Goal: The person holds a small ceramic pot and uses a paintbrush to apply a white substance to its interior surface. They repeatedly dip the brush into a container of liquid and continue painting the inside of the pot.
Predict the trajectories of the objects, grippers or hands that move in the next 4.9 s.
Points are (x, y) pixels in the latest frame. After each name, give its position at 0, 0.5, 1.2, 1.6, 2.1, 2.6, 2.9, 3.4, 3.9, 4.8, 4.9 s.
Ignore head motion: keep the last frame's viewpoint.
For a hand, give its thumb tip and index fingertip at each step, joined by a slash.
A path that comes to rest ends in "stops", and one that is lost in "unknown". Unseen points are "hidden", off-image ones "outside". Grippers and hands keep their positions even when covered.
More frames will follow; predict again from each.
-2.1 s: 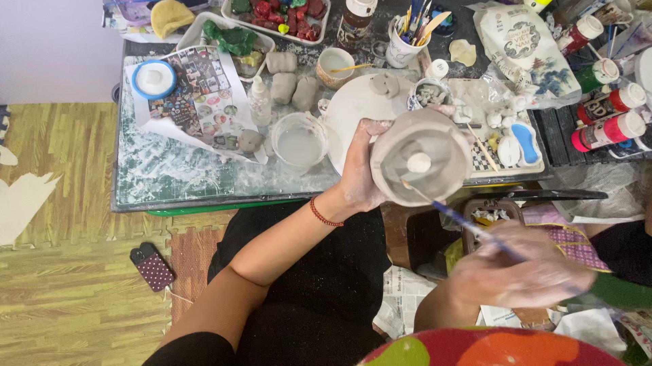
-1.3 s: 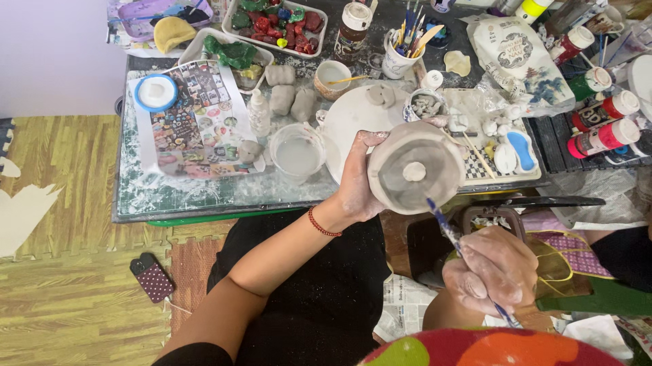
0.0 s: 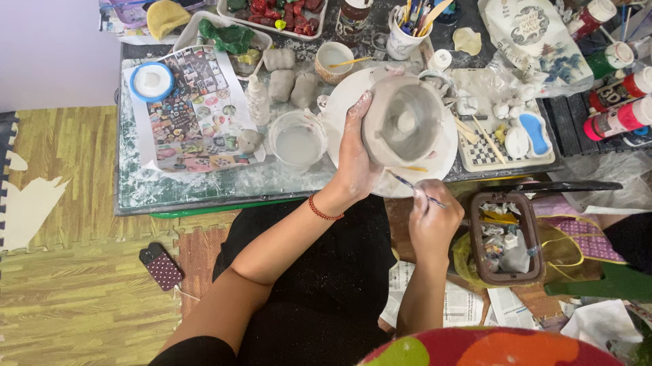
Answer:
gray clay pot: (403, 121) (401, 120) (401, 120) (399, 119) (401, 119) (397, 120) (410, 142) (419, 152) (416, 147) (408, 149) (405, 150)
blue paintbrush: (416, 189) (422, 191) (413, 179) (427, 181) (435, 177) (471, 211) (514, 264) (484, 248) (495, 249) (481, 245) (487, 248)
left hand: (364, 98)/(403, 82) (362, 98)/(395, 80) (356, 104)/(380, 89) (355, 104)/(382, 87) (356, 103)/(377, 88) (353, 95)/(402, 75) (364, 111)/(418, 98) (376, 121)/(427, 101) (376, 129)/(409, 89) (365, 150)/(386, 97) (364, 156)/(385, 99)
right hand: (421, 187)/(422, 189) (432, 181)/(429, 188) (423, 174)/(421, 179) (439, 173)/(437, 179) (441, 166)/(439, 174) (533, 200)/(512, 199) (560, 293)/(553, 271) (524, 289)/(518, 268) (487, 246)/(531, 284) (490, 248)/(523, 259) (483, 244)/(527, 274)

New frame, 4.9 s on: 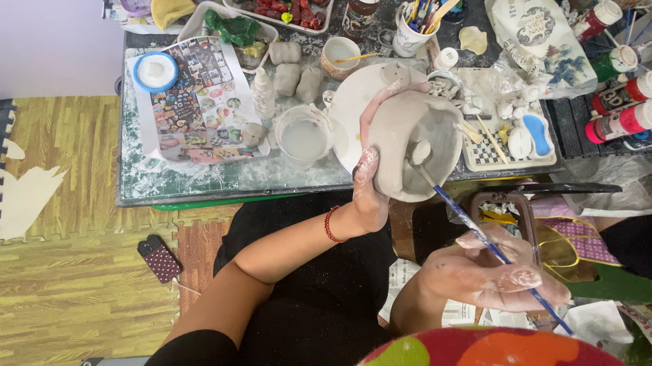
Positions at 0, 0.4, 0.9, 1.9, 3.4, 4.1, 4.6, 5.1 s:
blue paintbrush: (491, 246) (492, 231) (485, 227) (452, 244) (447, 247) (473, 242) (488, 242) (455, 242)
left hand: (373, 151)/(395, 94) (369, 161)/(389, 96) (366, 156)/(389, 94) (361, 151)/(391, 95) (356, 147)/(392, 95) (360, 143)/(402, 95) (363, 139)/(406, 93) (366, 137)/(407, 93)
right hand: (487, 243)/(532, 273) (503, 226)/(568, 274) (527, 249)/(555, 245) (486, 296)/(497, 278) (486, 322)/(486, 277) (517, 300)/(508, 264) (521, 297)/(526, 266) (498, 318)/(488, 266)

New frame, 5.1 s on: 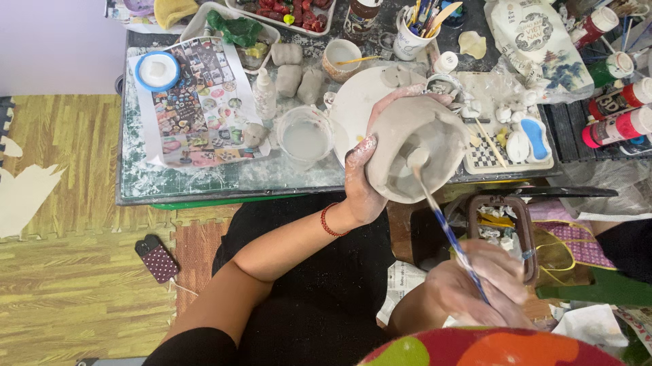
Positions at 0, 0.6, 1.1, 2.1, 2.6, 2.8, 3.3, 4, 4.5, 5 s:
gray clay pot: (416, 149) (417, 151) (380, 117) (299, 67) (274, 65) (296, 68) (382, 95) (384, 102) (385, 105) (389, 107)
blue paintbrush: (455, 244) (491, 250) (468, 205) (442, 182) (352, 145) (410, 155) (439, 201) (463, 199) (431, 141) (431, 144)
left hand: (370, 139)/(410, 96) (370, 142)/(414, 100) (326, 120)/(362, 94) (253, 87)/(259, 53) (226, 93)/(228, 63) (246, 84)/(255, 48) (338, 84)/(368, 57) (351, 100)/(364, 75) (351, 100)/(363, 84) (359, 103)/(369, 84)
right hand: (497, 319)/(488, 268) (539, 281)/(541, 264) (498, 214)/(491, 213) (461, 190)/(457, 188) (360, 141)/(358, 142) (441, 157)/(435, 159) (458, 201)/(451, 202) (489, 219)/(482, 208) (417, 145)/(426, 132) (424, 143)/(430, 138)

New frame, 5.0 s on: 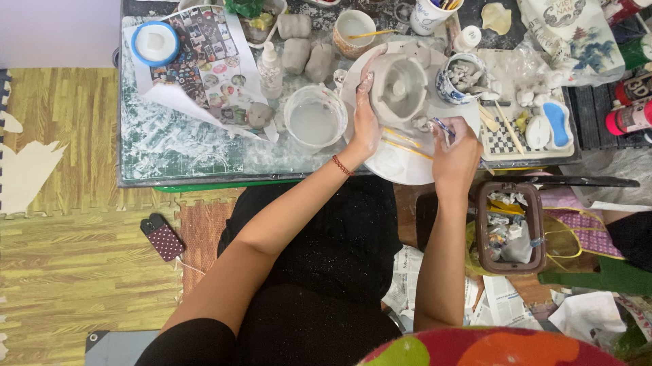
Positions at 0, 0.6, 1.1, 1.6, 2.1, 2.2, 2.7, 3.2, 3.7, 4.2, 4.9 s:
gray clay pot: (399, 87) (387, 93) (386, 91) (394, 92) (392, 91) (392, 91) (392, 92) (395, 93) (388, 94) stops
blue paintbrush: (444, 129) (482, 128) (447, 167) (472, 211) (450, 188) (450, 188) (437, 192) (453, 201) (472, 133) (458, 128) (458, 128)
left hand: (367, 82)/(378, 61) (360, 80)/(373, 56) (357, 82)/(369, 67) (366, 81)/(379, 59) (360, 87)/(372, 76) (360, 85)/(373, 70) (363, 84)/(374, 66) (368, 80)/(380, 56) (353, 94)/(363, 78) (345, 96)/(357, 80) (360, 104)/(356, 87)
right hand: (436, 128)/(443, 122) (436, 132)/(442, 124) (399, 176)/(394, 154) (503, 237)/(471, 217) (473, 195)/(448, 195) (473, 198)/(447, 195) (456, 209)/(438, 205) (479, 221)/(464, 209) (444, 165)/(460, 149) (430, 145)/(435, 133) (397, 138)/(405, 133)

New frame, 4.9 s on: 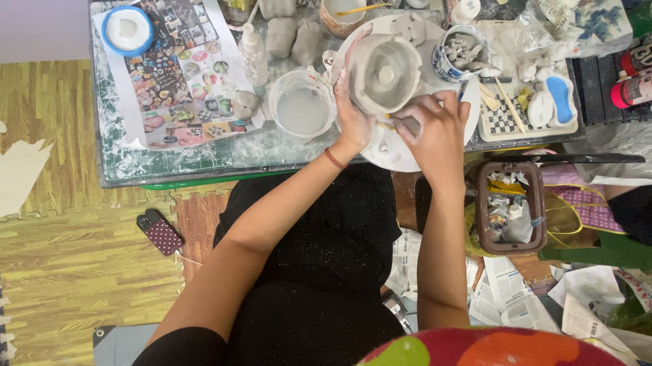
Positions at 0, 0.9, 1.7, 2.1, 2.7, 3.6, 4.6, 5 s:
gray clay pot: (384, 74) (393, 75) (395, 73) (395, 78) (396, 81) (394, 80) stops
yellow sculpting tool: (390, 120) (337, 116) (408, 151) (417, 168) (407, 165) (411, 172) (398, 167) (397, 173)
left hand: (355, 86)/(350, 67) (378, 107)/(388, 90) (365, 64)/(376, 37) (366, 70)/(373, 43) (370, 77)/(373, 53) (373, 88)/(373, 66) (376, 87)/(377, 61) (374, 73)/(371, 45)
right hand: (395, 123)/(403, 117) (340, 116)/(347, 107) (421, 167)/(431, 167) (426, 179)/(426, 165) (410, 180)/(412, 168) (414, 187)/(417, 174) (399, 186)/(402, 171) (404, 190)/(406, 175)

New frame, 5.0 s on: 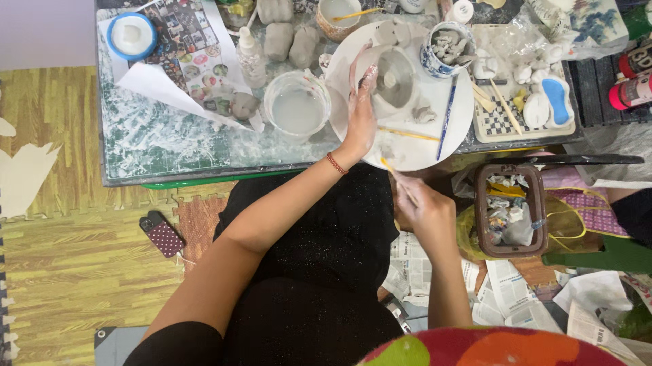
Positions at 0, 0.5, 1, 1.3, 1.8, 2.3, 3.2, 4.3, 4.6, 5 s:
yellow sculpting tool: (393, 173) (398, 166) (399, 168) (413, 173) (400, 172) (392, 161) (392, 165) (392, 164) (389, 160) (398, 164)
left hand: (369, 78)/(367, 52) (372, 78)/(372, 51) (370, 84)/(370, 62) (372, 94)/(372, 69) (370, 87)/(371, 58) (372, 89)/(372, 63) (371, 85)/(368, 63) (367, 77)/(368, 49) stops
right hand: (400, 190)/(401, 175) (403, 179)/(405, 169) (405, 182)/(407, 171) (417, 180)/(421, 176) (401, 175)/(405, 172) (392, 182)/(396, 170) (394, 180)/(401, 171) (394, 175)/(402, 168) (390, 172)/(398, 165) (399, 179)/(402, 169)

